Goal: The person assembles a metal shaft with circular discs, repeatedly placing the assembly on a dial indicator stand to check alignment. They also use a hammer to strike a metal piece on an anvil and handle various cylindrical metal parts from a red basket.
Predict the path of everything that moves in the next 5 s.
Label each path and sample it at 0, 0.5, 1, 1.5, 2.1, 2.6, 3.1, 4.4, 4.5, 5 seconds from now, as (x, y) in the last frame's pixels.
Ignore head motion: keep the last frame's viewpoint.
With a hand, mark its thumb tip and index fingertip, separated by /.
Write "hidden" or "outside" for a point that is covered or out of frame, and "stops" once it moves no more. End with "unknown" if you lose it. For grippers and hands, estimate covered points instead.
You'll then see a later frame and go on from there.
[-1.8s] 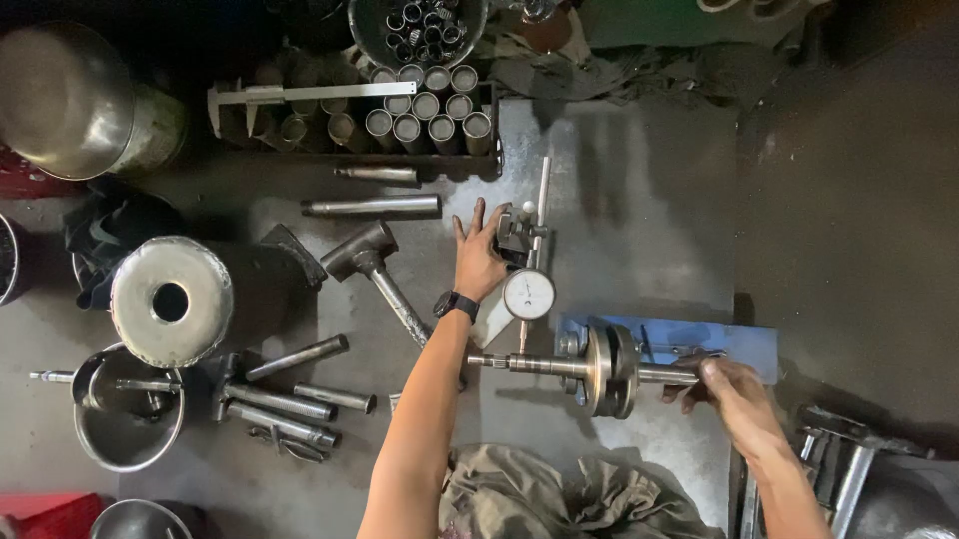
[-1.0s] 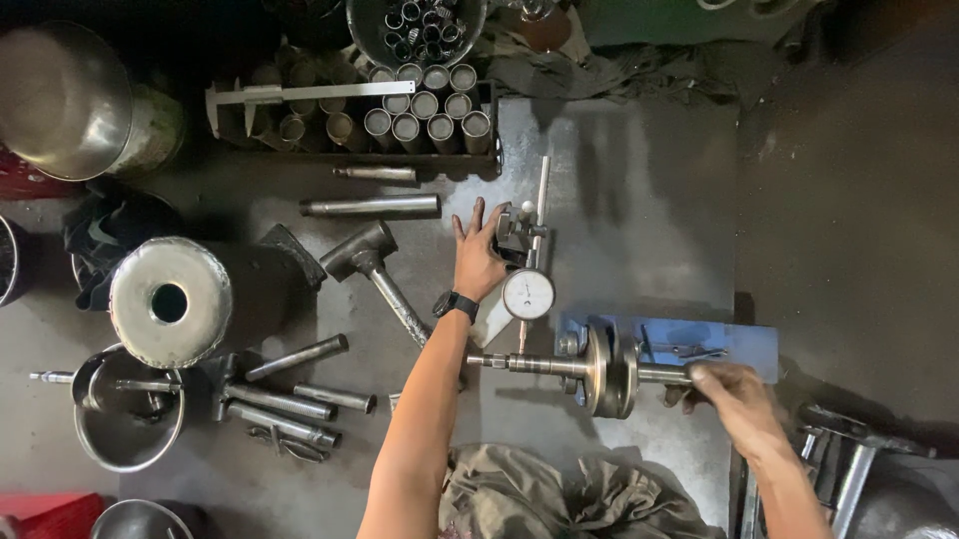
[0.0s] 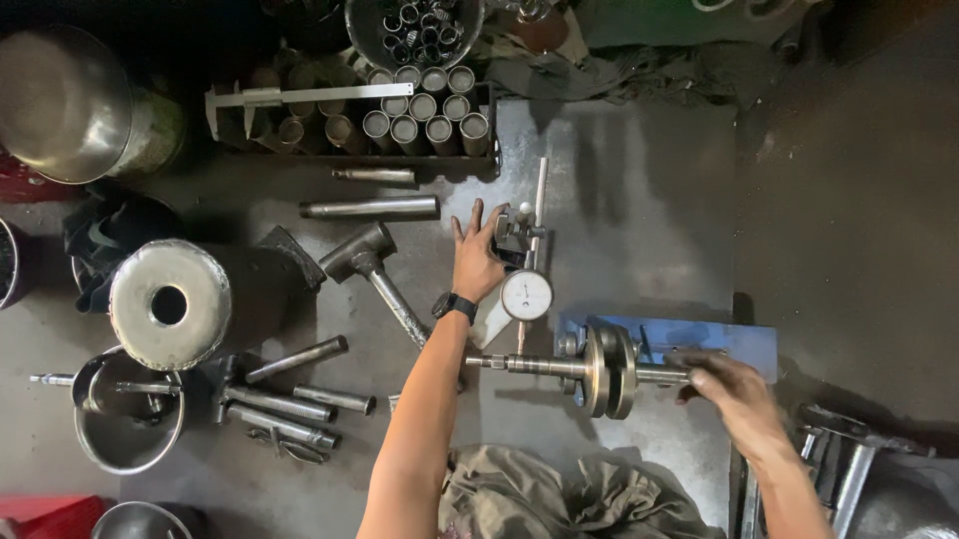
steel crankshaft with two discs and connecting rod: (608, 370) (604, 369) (595, 366) (597, 347) (632, 404) (612, 394) (597, 353) (574, 359) (582, 362) (589, 363)
left hand: (514, 254)/(506, 205) (504, 251)/(503, 205) (498, 265)/(472, 207) (446, 418)/(433, 393) (549, 303)/(660, 325) (527, 405)/(533, 373) (534, 364)/(540, 365) (549, 389)/(538, 354) (556, 393)/(543, 351) (564, 393)/(550, 351)
right hand: (687, 379)/(679, 358) (677, 386)/(681, 343) (600, 360)/(631, 285) (608, 410)/(610, 397) (791, 447)/(788, 425) (705, 446)/(715, 401) (671, 378)/(672, 353) (688, 358)/(676, 363) (696, 363)/(685, 365) (694, 389)/(692, 359)

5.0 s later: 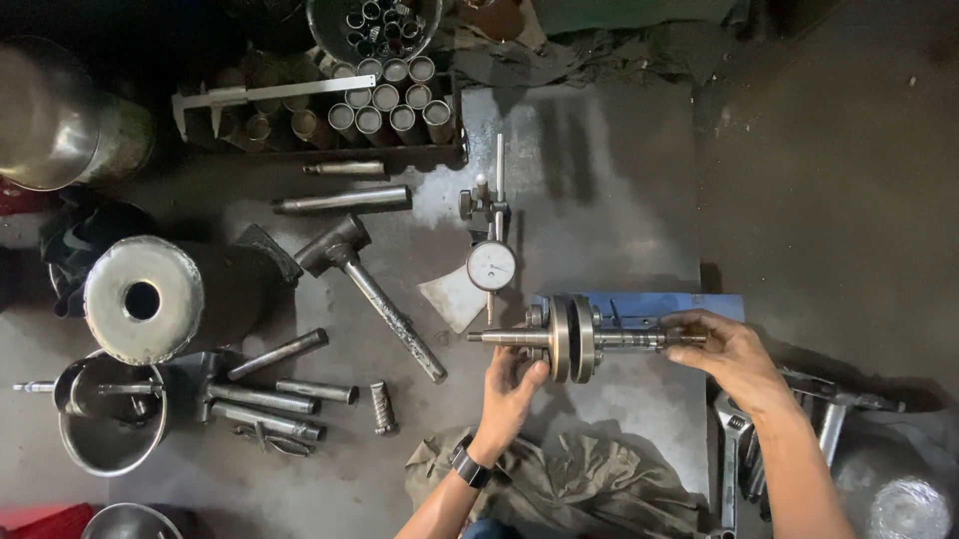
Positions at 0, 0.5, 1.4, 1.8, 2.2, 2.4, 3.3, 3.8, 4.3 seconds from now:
steel crankshaft with two discs and connecting rod: (569, 338) (574, 334) (592, 357) stops
left hand: (543, 365)/(530, 328) (501, 346)/(501, 319) (504, 242)/(490, 186) (511, 246)/(495, 190) stops
right hand: (669, 357)/(667, 329) (677, 342)/(671, 335) (710, 338)/(683, 352) (693, 356)/(690, 366) (693, 369)/(691, 349) (696, 364)/(689, 345) (706, 339)/(693, 352) (692, 370)/(697, 346) (699, 358)/(692, 348)

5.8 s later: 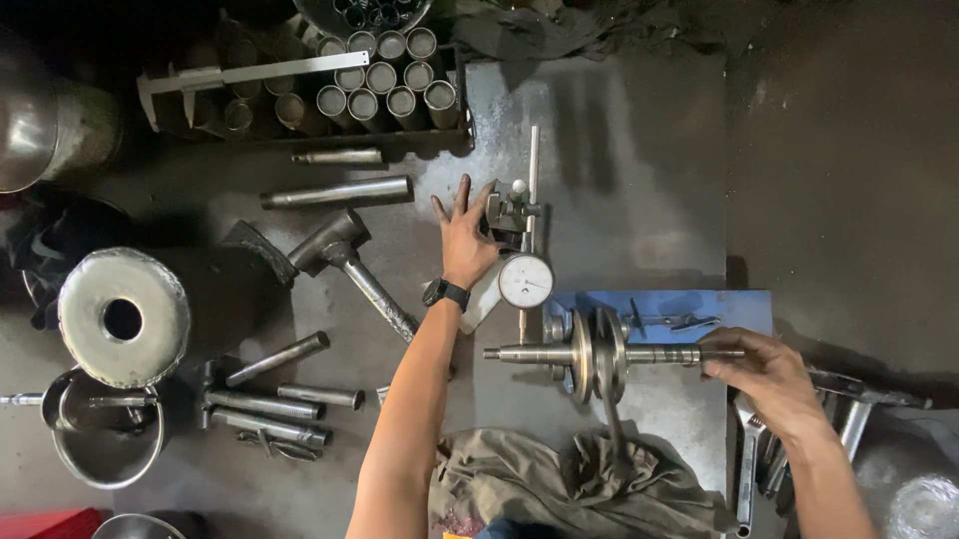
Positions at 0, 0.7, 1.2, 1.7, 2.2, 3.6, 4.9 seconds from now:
steel crankshaft with two discs and connecting rod: (598, 353) (595, 357) (596, 343) (592, 345) (590, 345) (568, 411) outside
left hand: (511, 240)/(493, 181) (506, 240)/(493, 183) (518, 364)/(504, 336) (553, 386)/(529, 329) (560, 382)/(541, 336) (494, 374)/(537, 364) (672, 368)/(676, 344)
right hand: (706, 369)/(706, 343) (708, 363)/(704, 350) (726, 342)/(705, 328) (710, 343)/(700, 341) (705, 356)/(705, 333) (656, 357)/(573, 324) outside

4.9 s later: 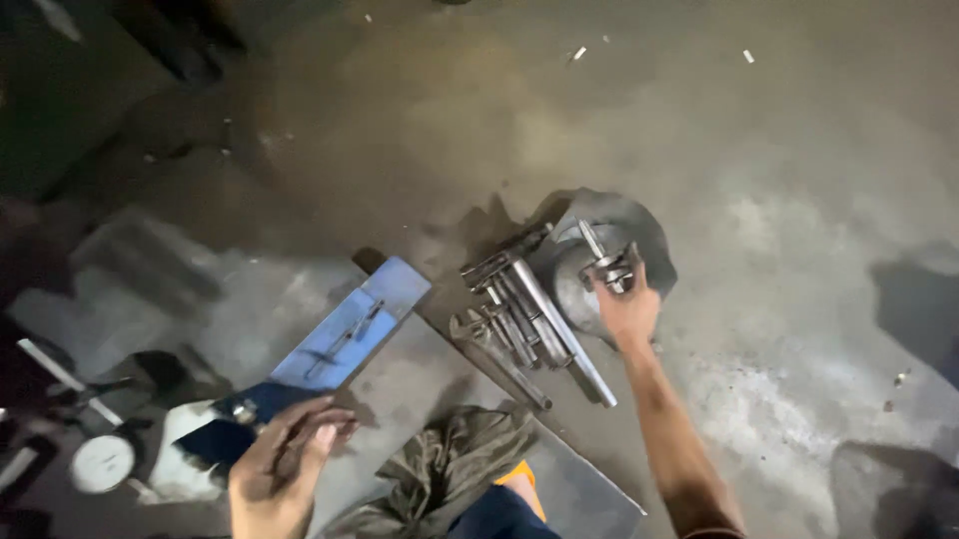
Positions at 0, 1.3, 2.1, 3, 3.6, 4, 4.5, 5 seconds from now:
steel crankshaft with two discs and connecting rod: (611, 271) (277, 490) (293, 482) (315, 463) (317, 459) (302, 468) (311, 460) (301, 465)
left hand: (324, 429)/(326, 404) outside/(258, 536) (278, 538)/(261, 512) (287, 526)/(270, 497) (288, 524)/(276, 494) (273, 538)/(260, 500) (282, 532)/(276, 496) (281, 533)/(265, 498)
right hand: (613, 272)/(654, 246) (317, 459)/(301, 434) (362, 375)/(363, 381) (395, 388)/(390, 370) (391, 371)/(394, 370) (385, 399)/(370, 375) (389, 371)/(392, 371) (378, 403)/(357, 373)

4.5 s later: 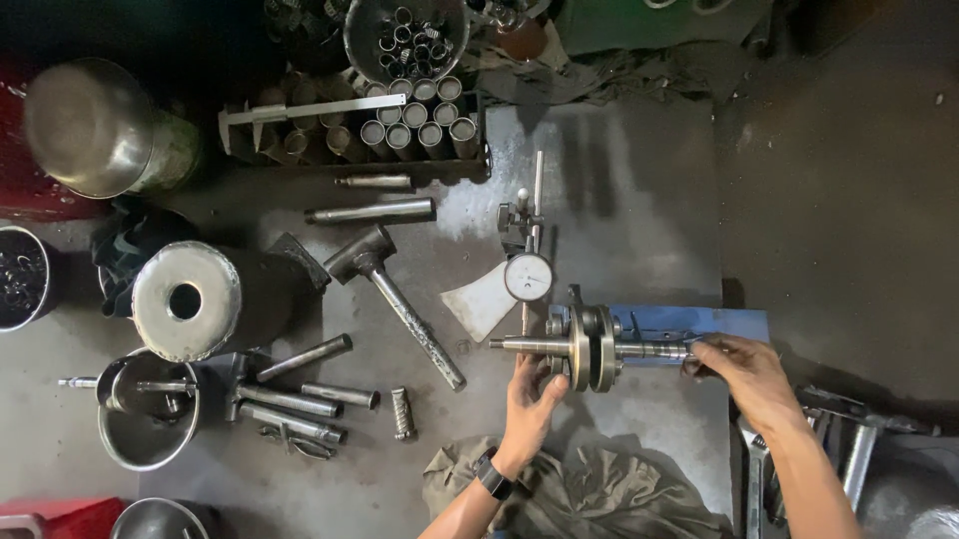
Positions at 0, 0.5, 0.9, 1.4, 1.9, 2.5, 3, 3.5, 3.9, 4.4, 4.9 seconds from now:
steel crankshaft with two discs and connecting rod: (590, 347) (592, 346) (591, 343) (594, 354) (596, 356) (595, 355) (592, 354) (594, 353) (595, 352) (570, 361) (653, 412)
left hand: (564, 380)/(555, 345) (558, 377)/(547, 338) (515, 263)/(480, 212) (518, 248)/(505, 200) (510, 250)/(505, 202) (514, 247)/(507, 201) (510, 247)/(505, 203) (514, 249)/(505, 201) (523, 270)/(488, 221) (517, 363)/(526, 365) (609, 345)/(639, 347)
right hand: (698, 351)/(692, 351) (687, 369)/(689, 331) (695, 338)/(685, 348) (706, 352)/(694, 345) (699, 367)/(696, 359) (698, 368)/(695, 357) (696, 366)/(694, 352) (698, 362)/(691, 350) (701, 355)/(695, 360) (689, 363)/(695, 368) (748, 374)/(650, 323)

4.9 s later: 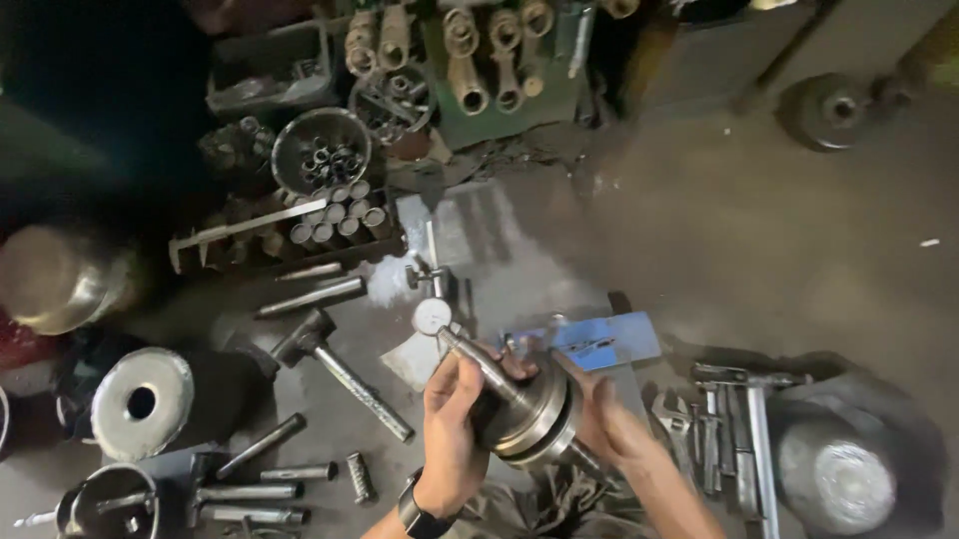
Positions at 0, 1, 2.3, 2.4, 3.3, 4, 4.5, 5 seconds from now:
steel crankshaft with two discs and connecting rod: (536, 418) outside (495, 399) (496, 400) (512, 413) stops
left hand: (465, 359)/(494, 358) (474, 350)/(489, 328) (449, 423)/(452, 417) (449, 422)/(453, 418) (487, 441)/(473, 412) (479, 436)/(468, 409) stops
right hand: (608, 371)/(540, 355) outside (542, 403)/(538, 377) (541, 403)/(537, 378) (603, 387)/(600, 395) (602, 386)/(598, 382) (596, 403)/(594, 388) (600, 382)/(597, 397)

